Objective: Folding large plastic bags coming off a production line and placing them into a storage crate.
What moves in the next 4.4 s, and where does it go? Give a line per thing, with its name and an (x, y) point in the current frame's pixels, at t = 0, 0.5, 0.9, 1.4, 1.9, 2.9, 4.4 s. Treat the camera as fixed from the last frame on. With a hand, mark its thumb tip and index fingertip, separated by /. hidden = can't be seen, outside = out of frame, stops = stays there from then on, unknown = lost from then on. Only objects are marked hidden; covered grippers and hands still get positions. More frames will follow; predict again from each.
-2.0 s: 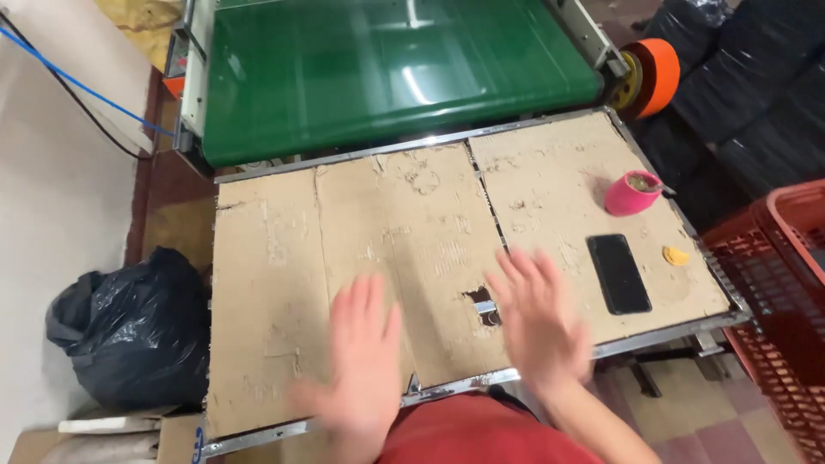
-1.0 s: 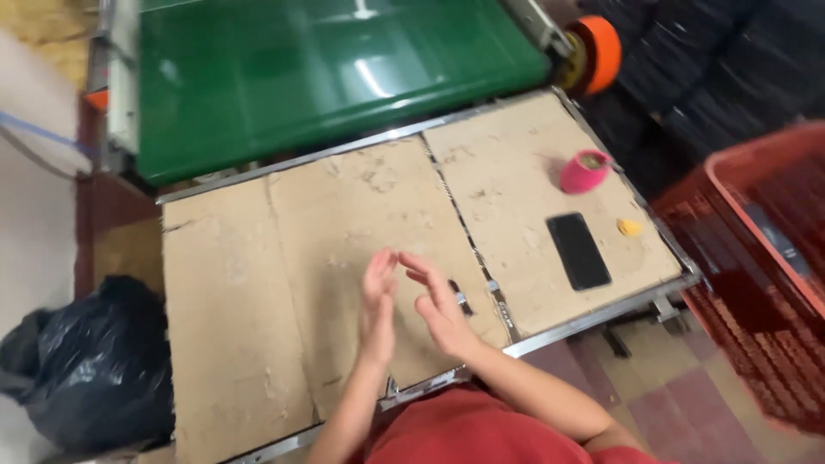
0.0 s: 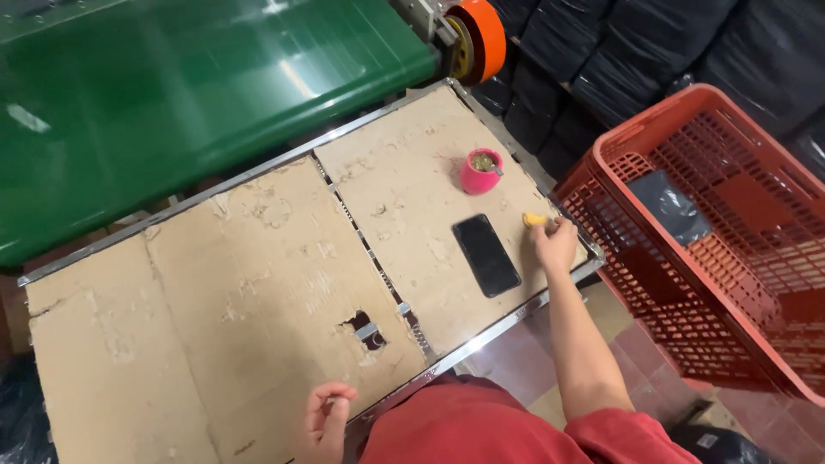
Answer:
black smartphone: (486, 254) (479, 243) (502, 232) (506, 242) stops
left hand: (340, 398)/(347, 391) (366, 373)/(372, 370) (369, 363)/(377, 362) (315, 374)/(317, 369) (221, 384)/(218, 380) (235, 381)/(231, 383) (237, 381)/(235, 385)
right hand: (537, 224)/(556, 219) (463, 269)/(504, 232) (489, 259)/(525, 222) (390, 305)/(402, 263) (371, 316)/(385, 276) stops

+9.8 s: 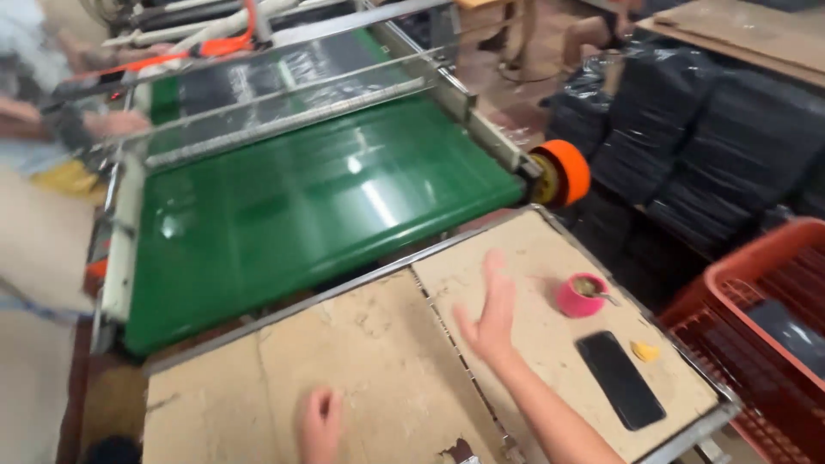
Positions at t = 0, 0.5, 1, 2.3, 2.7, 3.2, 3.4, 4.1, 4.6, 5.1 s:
stack of black plastic bags: (229, 88) (229, 88) (229, 88) outside outside outside outside outside outside (229, 400)
left hand: (335, 396)/(331, 394) (297, 326)/(305, 335) (242, 331)/(272, 325) unknown
right hand: (457, 302)/(492, 260) (446, 259)/(461, 248) (440, 231)/(433, 249) outside/(404, 453) outside outside outside (393, 393)/(418, 387) (406, 406)/(423, 403) (349, 332)/(360, 330)

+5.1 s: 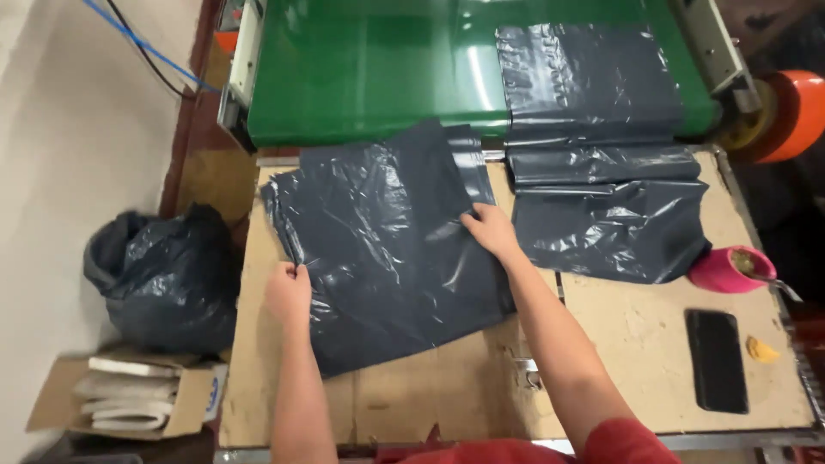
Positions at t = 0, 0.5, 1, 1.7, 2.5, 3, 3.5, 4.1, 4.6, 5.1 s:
stack of black plastic bags: (387, 247) (406, 258) (408, 280) (411, 306) (407, 343) (399, 340) (403, 389) (347, 372) (332, 355) (332, 355)
stack of black plastic bags: (599, 155) (599, 155) (599, 155) (599, 155) (599, 155) (599, 155) (599, 155) (599, 155) (607, 158) (620, 178)
left hand: (302, 271)/(296, 275) (319, 343)/(303, 360) (355, 326)/(355, 305) (318, 257)/(362, 267) (366, 316)/(340, 297) (346, 416)/(318, 381) (391, 404)/(390, 407) (326, 336)/(309, 319) (521, 259)/(529, 243) (543, 266)/(549, 256)
right hand: (463, 219)/(471, 221) (509, 308)/(524, 297) (503, 241)/(498, 214) (475, 254)/(467, 244) (412, 338)/(414, 302) (461, 340)/(468, 305) (409, 463)/(413, 452) (601, 332)/(602, 330) (611, 313)/(604, 316) (592, 282)/(600, 266)

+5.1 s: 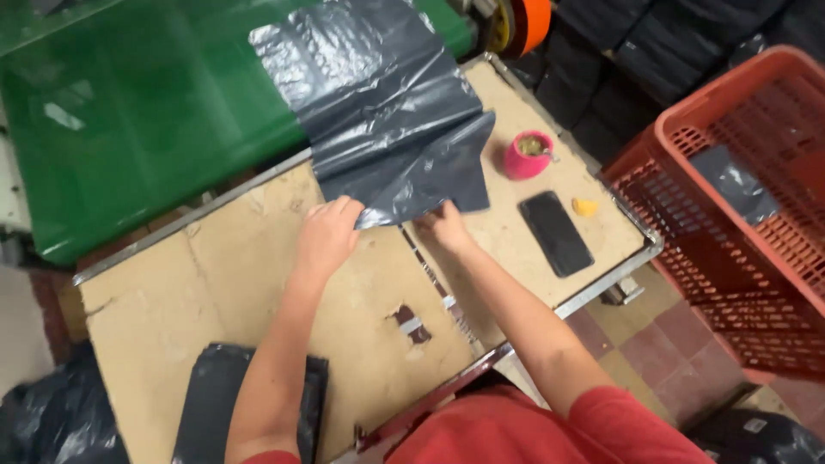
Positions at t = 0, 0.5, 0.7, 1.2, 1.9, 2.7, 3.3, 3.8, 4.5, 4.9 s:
stack of black plastic bags: (239, 410) (239, 410) (239, 410) (239, 410) (239, 410) (239, 410) (239, 410) (239, 410) (262, 398) (276, 390)
stack of black plastic bags: (380, 113) (386, 288) (378, 377) (390, 235) (383, 220) (388, 268) (435, 279) (473, 258) (245, 397) (265, 394)
left hand: (359, 222)/(359, 211) outside outside (278, 200)/(288, 209) (316, 202)/(326, 206) (358, 335)/(343, 323) (413, 252)/(420, 270) (431, 240)/(416, 231) (169, 405)/(150, 412) (212, 382)/(190, 378)
right hand: (410, 213)/(412, 196) (535, 305)/(532, 292) (649, 401)/(587, 392) (421, 146)/(432, 135) (410, 120)/(405, 111) (471, 296)/(450, 275) (464, 336)/(454, 325) (508, 297)/(504, 291) (297, 399)/(300, 385) (288, 399)/(315, 361)

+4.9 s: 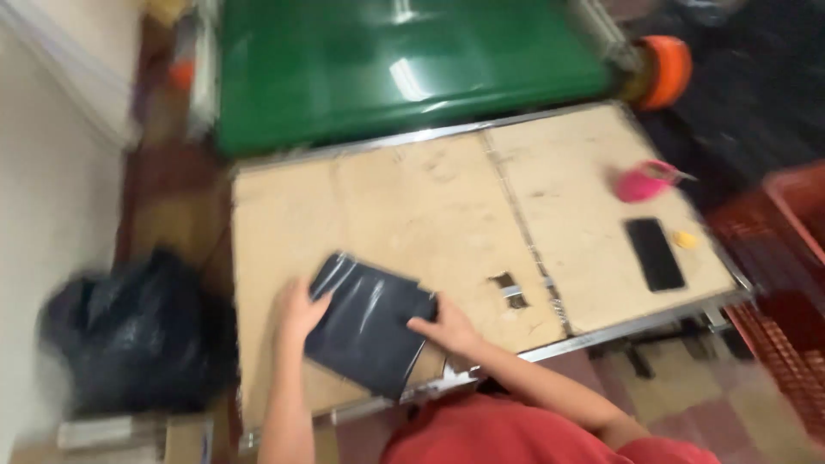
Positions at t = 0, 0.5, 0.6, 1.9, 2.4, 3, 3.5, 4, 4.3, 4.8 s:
stack of black plastic bags: (369, 329) (439, 291) (493, 274) (777, 279) (817, 255) (817, 255) (817, 255) (817, 255) (817, 255) hidden
stack of black plastic bags: (369, 322) (435, 283) (492, 267) (783, 275) (818, 251) (818, 251) (818, 251) (818, 251) (818, 251) hidden
left hand: (329, 296)/(310, 287) (431, 272)/(426, 253) (512, 264)/(470, 218) (626, 318)/(622, 316) (626, 316)/(621, 315) (466, 353)/(460, 344) (390, 295)/(389, 292) (396, 288)/(390, 299) (403, 217)/(405, 228) (370, 145)/(375, 158)
right hand: (408, 322)/(428, 304) (485, 297)/(480, 272) (559, 291)/(553, 276) (807, 290)/(808, 292) outside (538, 276)/(549, 247) (520, 281)/(538, 252) (518, 277)/(539, 245) (520, 194)/(512, 194) (503, 136)/(494, 140)

